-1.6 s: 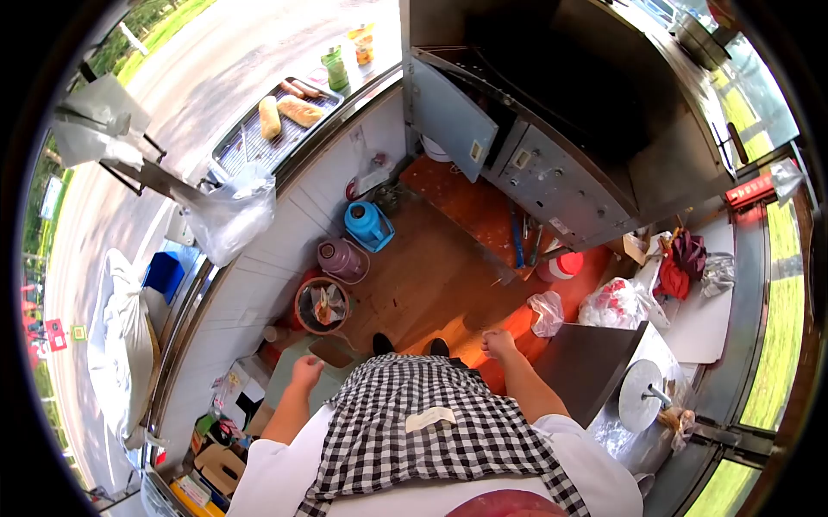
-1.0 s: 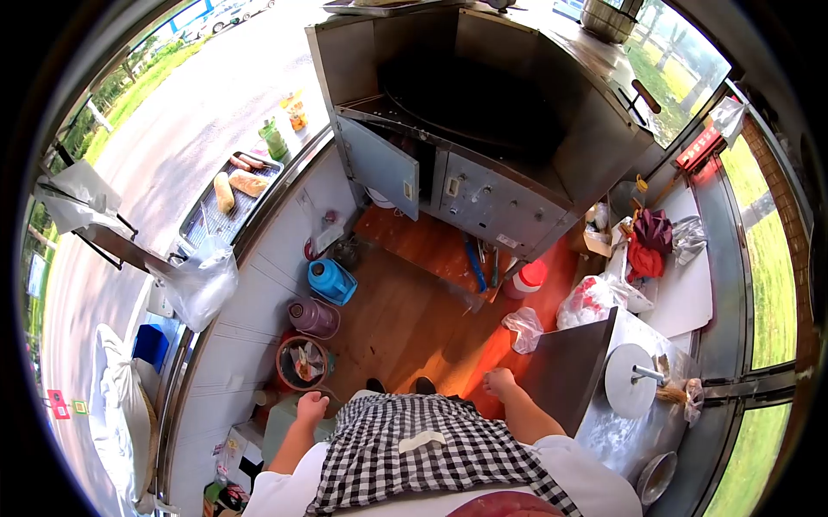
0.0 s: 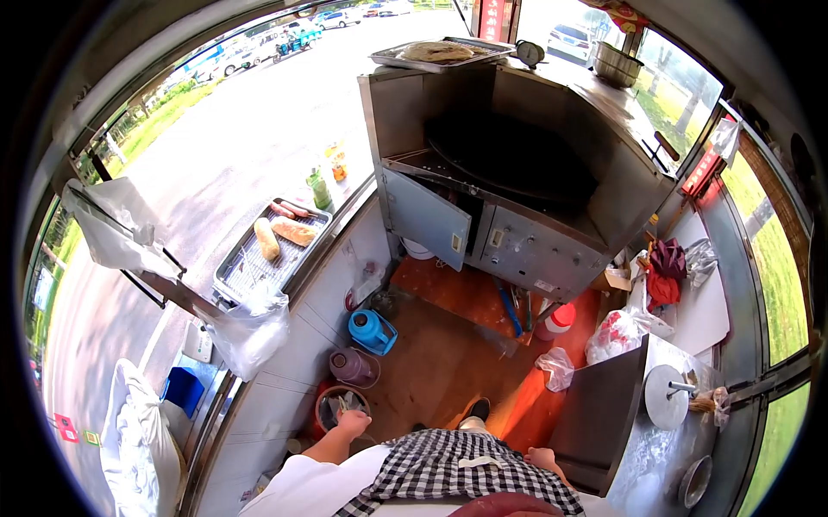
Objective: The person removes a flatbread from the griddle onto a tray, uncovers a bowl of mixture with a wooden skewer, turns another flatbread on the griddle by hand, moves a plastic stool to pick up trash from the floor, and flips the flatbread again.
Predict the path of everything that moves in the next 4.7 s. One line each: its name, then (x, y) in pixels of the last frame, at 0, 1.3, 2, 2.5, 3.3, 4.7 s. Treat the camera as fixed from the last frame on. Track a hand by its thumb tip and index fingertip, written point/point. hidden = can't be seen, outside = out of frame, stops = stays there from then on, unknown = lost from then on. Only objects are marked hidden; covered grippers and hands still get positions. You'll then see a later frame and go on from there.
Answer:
left hand: (368, 419)/(365, 425) (437, 380)/(435, 383) (430, 342)/(427, 345) (430, 330)/(428, 334) (426, 345)/(423, 348) (440, 370)/(439, 372)
right hand: (520, 458)/(521, 461) (570, 398)/(570, 398) (560, 392)/(557, 395) (562, 379)/(559, 383) (562, 379)/(563, 382) (572, 404)/(571, 407)

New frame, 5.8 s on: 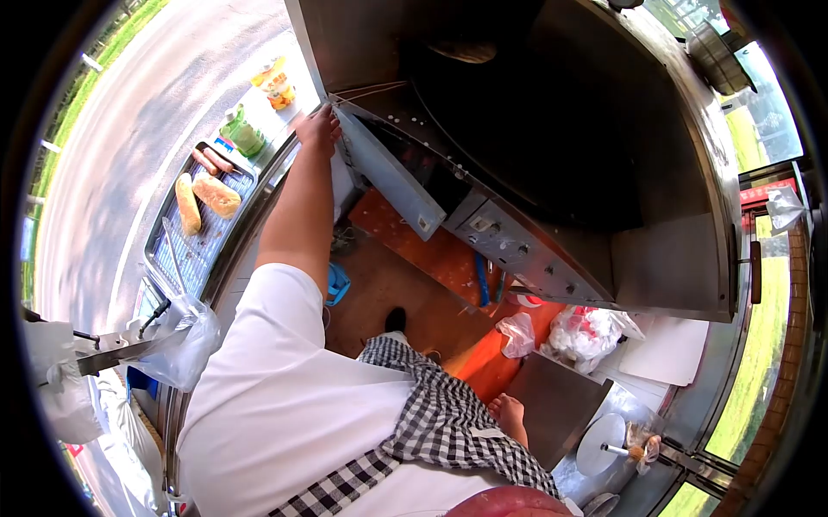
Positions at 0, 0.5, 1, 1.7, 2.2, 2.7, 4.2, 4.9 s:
thin wooden skewer: (366, 93) (350, 119) (387, 357) (360, 496) (307, 496) (308, 422) (308, 363) (310, 371)
round baked flatbread: (463, 50) (463, 50) (463, 50) (463, 50) (463, 50) (463, 50) (457, 65) outside
left hand: (330, 104)/(331, 109) (310, 139)/(314, 146) (339, 362)/(349, 370) (340, 480)/(348, 487) (307, 497)/(314, 500) (304, 441)/(312, 443) (301, 394)/(308, 398) (304, 403)/(312, 406)
right hand: (501, 394)/(501, 398) (506, 383)/(505, 385) (475, 342)/(470, 333) (371, 487)/(367, 482) (341, 494)/(339, 481) (457, 207)/(460, 191) outside/(508, 1) outside

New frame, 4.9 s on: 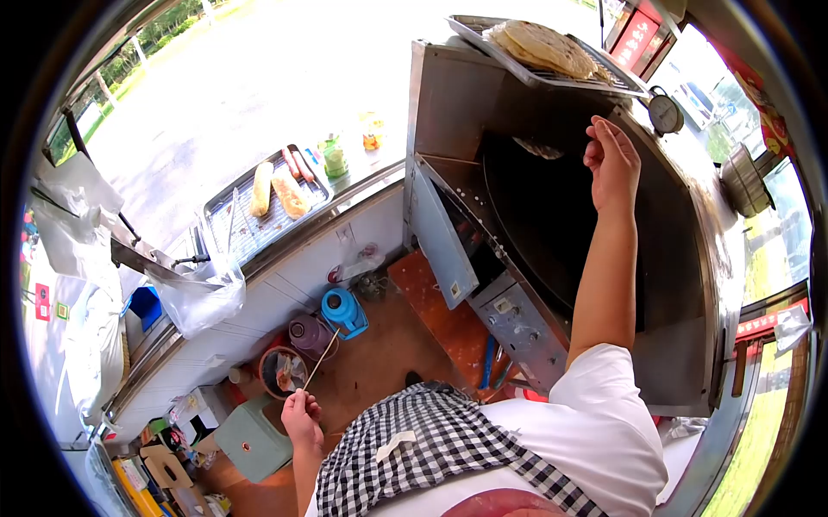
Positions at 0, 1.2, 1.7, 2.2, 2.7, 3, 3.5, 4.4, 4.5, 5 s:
thin wooden skewer: (320, 362) (325, 372) (311, 381) (288, 410) (279, 431) (284, 461) (254, 508) outside outside outside
left hand: (297, 391)/(303, 396) (298, 400)/(302, 404) (288, 410)/(293, 414) (276, 433)/(284, 436) (272, 454)/(280, 456) (283, 486)/(291, 486) outside outside outside outside
right hand: (599, 124)/(591, 121) (516, 303)/(513, 309) (519, 304)/(512, 307) (508, 299)/(499, 303) (458, 308)/(452, 315) (446, 311)/(441, 319) (383, 389)/(384, 396) outside outside outside

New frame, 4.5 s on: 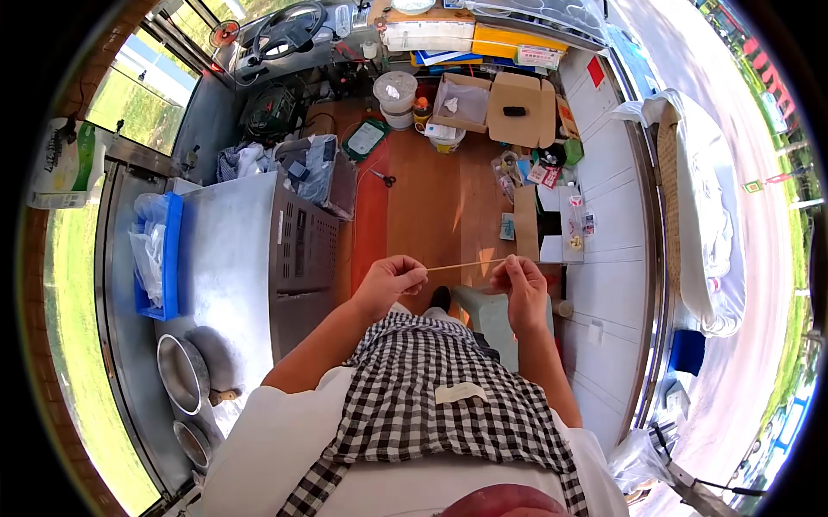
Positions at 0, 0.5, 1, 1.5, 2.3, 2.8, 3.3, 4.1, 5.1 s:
thin wooden skewer: (462, 265) (414, 106) (458, 23) outside outside outside outside outside outside
left hand: (420, 272)/(421, 274) (387, 118)/(388, 121) (403, 17)/(405, 20) outside outside outside stops
right hand: (513, 259)/(501, 265) (450, 87)/(437, 97) (485, 16)/(475, 22) outside outside outside outside outside outside

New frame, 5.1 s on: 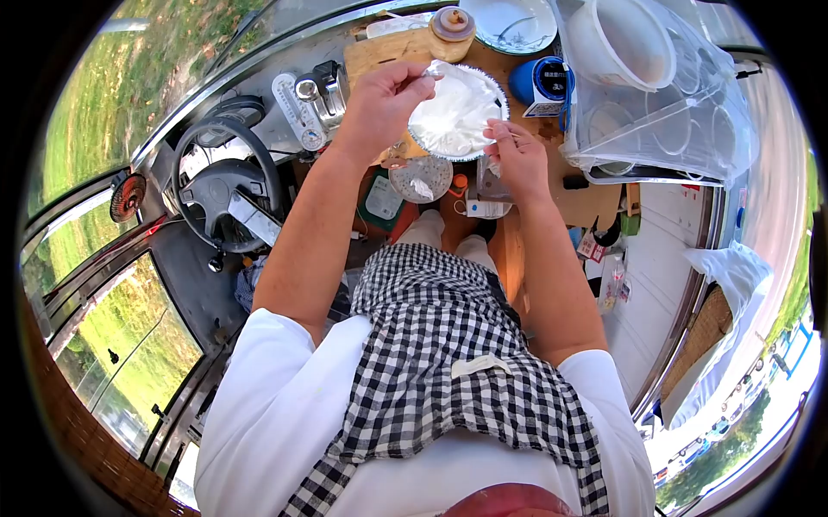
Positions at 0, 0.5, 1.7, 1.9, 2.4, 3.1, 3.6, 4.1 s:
thin wooden skewer: (486, 131) (497, 131) (507, 135) (515, 137) (506, 153) (522, 149) (517, 145) (511, 148)
clear plastic bowl cover: (454, 107) (467, 112) (475, 134) (474, 138) (478, 143) (485, 146) (490, 149) (494, 149)
left hand: (429, 83)/(435, 75) (467, 120)/(450, 104) (461, 153)/(459, 148) (455, 167)/(457, 147) (465, 169)/(464, 140) (476, 161)/(469, 135) (472, 156)/(468, 125) (469, 154)/(468, 126)
right hand: (505, 123)/(496, 120) (511, 133)/(499, 128) (521, 144)/(515, 136) (523, 140)/(518, 132) (515, 152)/(510, 150) (530, 149)/(525, 147) (528, 141)/(518, 135) (526, 151)/(516, 143)

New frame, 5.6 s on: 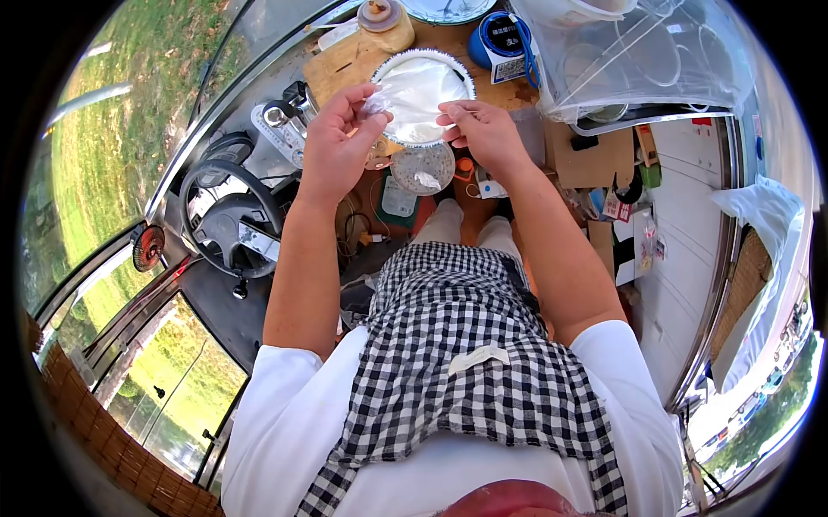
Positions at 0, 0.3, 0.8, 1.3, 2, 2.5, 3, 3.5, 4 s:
thin wooden skewer: (442, 110) (456, 122) (474, 141) (486, 156) (480, 136) (507, 151) (558, 175) (630, 503) (582, 165)
clear plastic bowl cover: (414, 98) (423, 106) (433, 124) (447, 140) (457, 148) (456, 150) (460, 163) (459, 164) (466, 167)
left hand: (385, 118)/(379, 94) (394, 128)/(391, 102) (425, 154)/(418, 128) (438, 168)/(430, 140) (438, 172)/(429, 142) (433, 168)/(423, 138) (427, 172)/(415, 144) (419, 184)/(409, 157) (420, 195)/(410, 167)
right hand: (457, 107)/(446, 108) (476, 124)/(468, 120) (499, 146)/(494, 137) (511, 163)/(505, 160) (488, 145)/(478, 140) (549, 162)/(533, 156) (614, 190)/(591, 181) (731, 410)/(704, 438) (651, 201)/(629, 188)

